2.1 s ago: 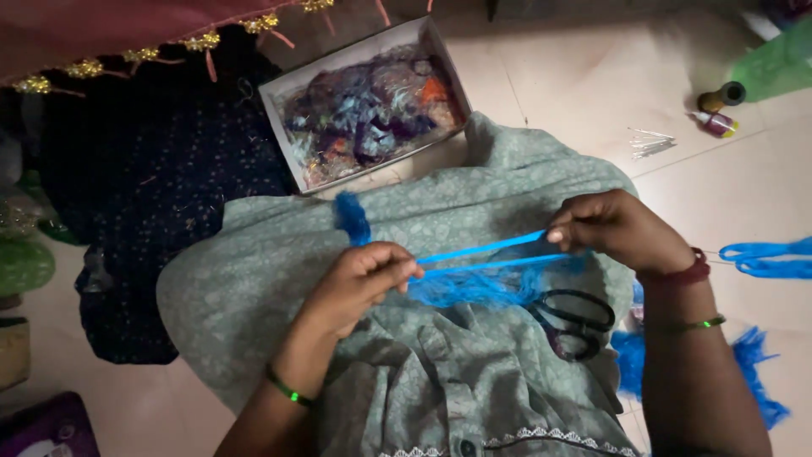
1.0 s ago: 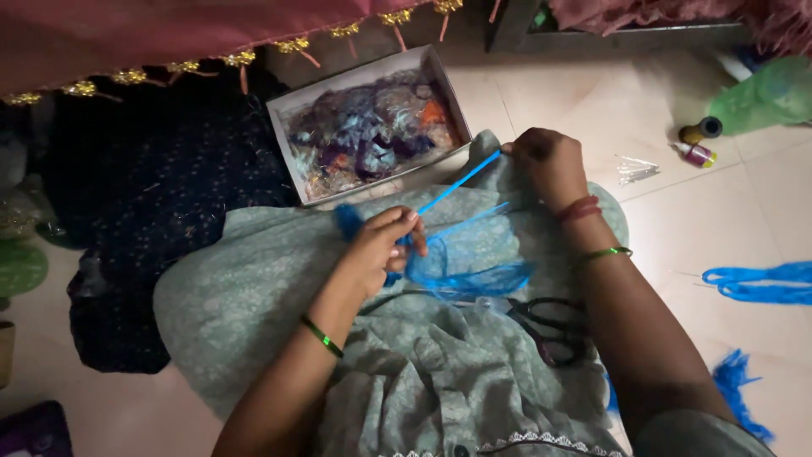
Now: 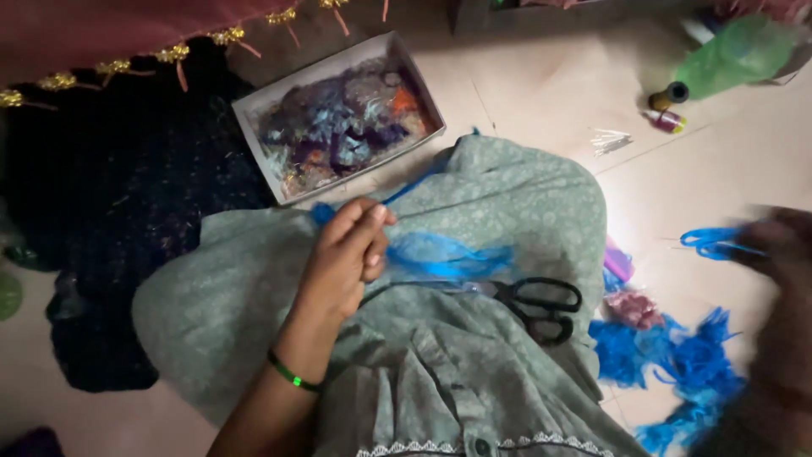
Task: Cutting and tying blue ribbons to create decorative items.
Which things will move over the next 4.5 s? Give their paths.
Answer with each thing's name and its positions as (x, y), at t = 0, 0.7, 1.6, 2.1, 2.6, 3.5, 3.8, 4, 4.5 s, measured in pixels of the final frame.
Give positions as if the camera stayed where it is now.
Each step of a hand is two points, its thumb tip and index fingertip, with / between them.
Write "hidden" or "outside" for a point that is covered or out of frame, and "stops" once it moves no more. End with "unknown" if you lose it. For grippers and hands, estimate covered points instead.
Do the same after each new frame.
blue thread bundle: (438, 256) (361, 257) (407, 216) (376, 231) (338, 250) (261, 331) (349, 253) (428, 263) (516, 247)
long blue thread strand: hidden hidden hidden hidden hidden hidden (220, 362) (272, 309) (272, 309)
left hand: (377, 213)/(385, 225) (310, 221)/(323, 230) (171, 217)/(182, 220) (109, 254)/(120, 250) (281, 253)/(287, 251) (158, 323)/(158, 322) (401, 264)/(399, 261) (405, 262)/(402, 260) (446, 259)/(443, 262)
right hand: (763, 234)/(753, 222) (486, 259)/(483, 269) (699, 184)/(685, 182) unknown

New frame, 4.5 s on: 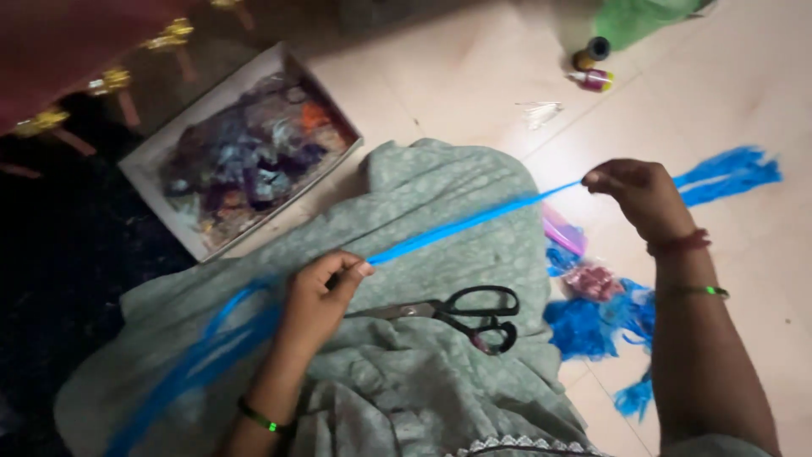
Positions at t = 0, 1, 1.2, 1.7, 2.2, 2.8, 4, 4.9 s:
pink comb: (565, 232) (605, 164) (513, 200) (554, 187) (602, 168) (521, 198) hidden hidden
blue thread bundle: (438, 234) (434, 239) (424, 242) (414, 236) (414, 243) (414, 250) (359, 276) (302, 270)
left hand: (364, 266)/(364, 268) (377, 277)/(373, 280) (371, 279)/(368, 283) (347, 283)/(344, 286) (351, 295)/(347, 296) (351, 301)/(349, 301) (297, 298)/(298, 300) (402, 259)/(395, 241)
right hand: (589, 182)/(584, 182) (608, 220)/(611, 193) (562, 231)/(558, 216) (578, 225)/(573, 207) (595, 217)/(597, 204) (571, 230)/(565, 214) (434, 257)/(433, 268) (420, 247)/(419, 247)

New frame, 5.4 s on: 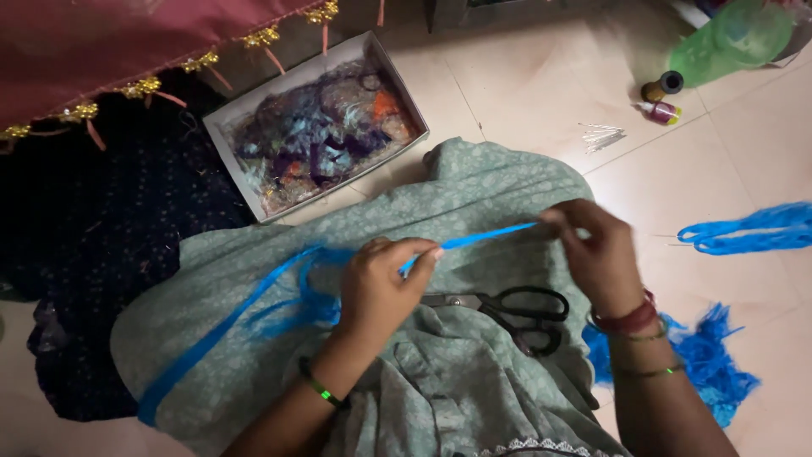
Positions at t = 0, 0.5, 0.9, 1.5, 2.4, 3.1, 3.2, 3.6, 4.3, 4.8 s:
black-handled scissors: (501, 311) (505, 309) (566, 330) (433, 262) (527, 292) (526, 282) stops
blue thread bundle: (444, 246) (393, 265) (384, 251) (383, 245) (440, 205) (349, 250) (345, 245) (334, 257) (331, 254) (325, 263)
sewing needle: hidden hidden hidden hidden hidden hidden hidden (651, 124) (543, 191) (450, 248)
left hand: (439, 252)/(433, 247) (396, 211)/(387, 213) (374, 203)/(375, 203) (370, 208)/(377, 200) (425, 210)/(424, 209) (447, 246)/(442, 246) (444, 248)/(439, 248) (439, 249)/(437, 250) (439, 261)/(442, 262) (442, 261)/(444, 251)
right hand: (547, 223)/(546, 218) (560, 358)/(539, 320) (579, 373)/(564, 347) (463, 333)/(466, 327) (583, 328)/(568, 295) (582, 136)/(587, 135) (590, 128)/(591, 126) (648, 124)/(648, 117) (461, 271)/(455, 241) (453, 246)/(454, 249)

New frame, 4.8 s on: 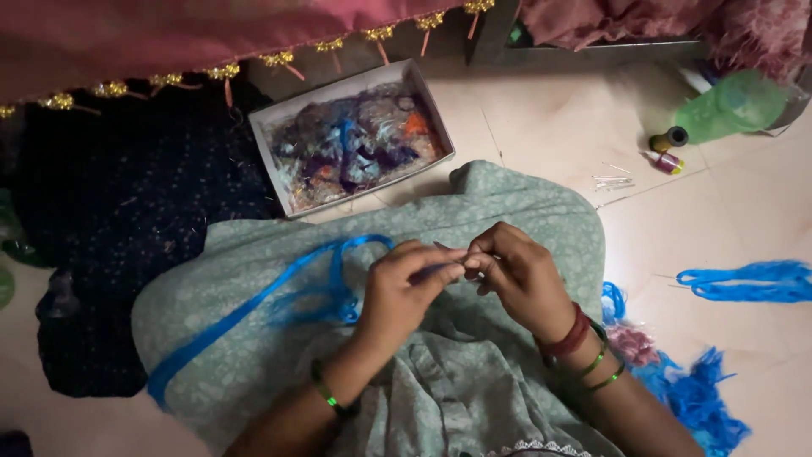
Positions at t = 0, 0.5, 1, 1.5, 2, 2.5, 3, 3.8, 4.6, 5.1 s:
blue thread bundle: (343, 260) (343, 262) (346, 262) (346, 262) (347, 261) (349, 258) (368, 246) (447, 263) (501, 242) (456, 260)
sewing needle: (467, 260) (463, 261) (459, 263) (460, 266) (459, 265) (494, 272) hidden hidden hidden hidden
left hand: (457, 271)/(460, 263) (445, 253)/(446, 250) (446, 259)/(448, 257) (447, 260)/(451, 260) (447, 260)/(450, 261) (462, 279)/(461, 268) (459, 274)/(460, 266) (461, 273)/(459, 266) (445, 283)/(445, 276) (450, 289)/(449, 278)
right hand: (470, 259)/(470, 262) (513, 255)/(515, 216) (466, 287)/(466, 284) (465, 286)/(467, 284) (462, 284)/(466, 275) (479, 265)/(476, 262) (502, 239)/(477, 232) (509, 234)/(484, 229) (600, 190)/(610, 171) (475, 274)/(476, 266)

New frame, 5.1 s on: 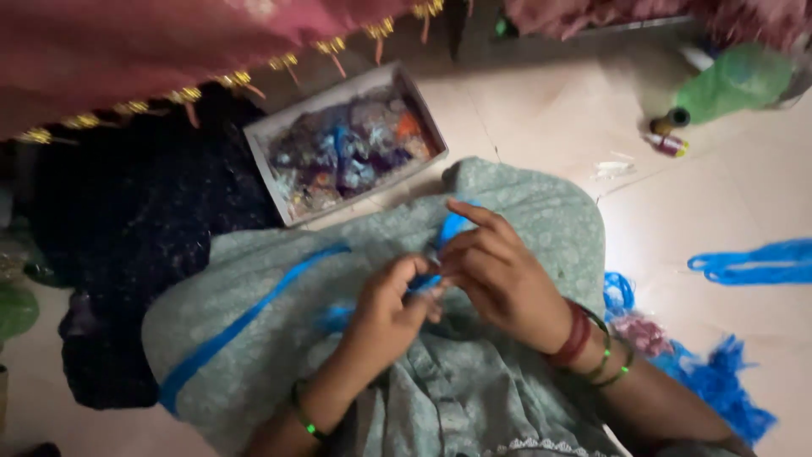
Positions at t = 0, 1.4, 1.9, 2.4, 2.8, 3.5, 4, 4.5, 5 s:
blue thread bundle: (438, 260) (122, 316) (138, 306) (213, 288) (304, 270) (380, 290) (716, 277) outside outside
sewing needle: hidden (107, 330) (126, 309) (251, 310) (436, 310) outside outside hidden hidden
left hand: (436, 289)/(435, 277) (62, 297)/(96, 299) (85, 278)/(112, 278) (197, 264)/(222, 260) (401, 272)/(413, 272) (323, 264)/(336, 273) (353, 263)/(357, 248) (349, 264)/(345, 254) (156, 326)/(147, 312)
right hand: (455, 273)/(454, 265) outside unknown

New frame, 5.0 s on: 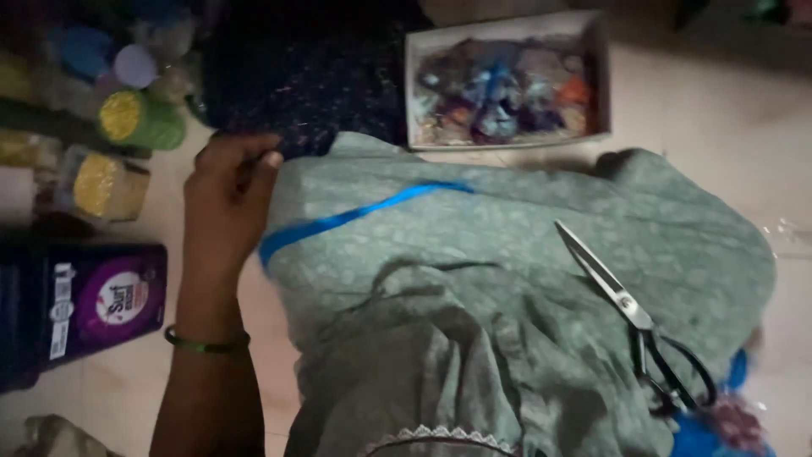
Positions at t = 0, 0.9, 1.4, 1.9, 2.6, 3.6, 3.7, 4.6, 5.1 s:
tangled loop of blue thread: (736, 371) (736, 371) (736, 371) (736, 371) outside (697, 245) (682, 240) (669, 211) (618, 208)
left hand: (280, 160)/(276, 143) (553, 209)/(553, 197) (568, 216)/(569, 201) (536, 203)/(530, 191) (624, 240)/(627, 222) (635, 225)/(652, 216) (636, 224)/(652, 222) (626, 133)/(644, 145) (631, 172)/(654, 179)
right hand: (755, 316)/(758, 309) (785, 374)/(798, 365) (707, 435)/(714, 434) (669, 428)/(687, 430) outside (736, 265)/(765, 219) (737, 258)/(769, 219) outside/(775, 174) (744, 216)/(724, 182)

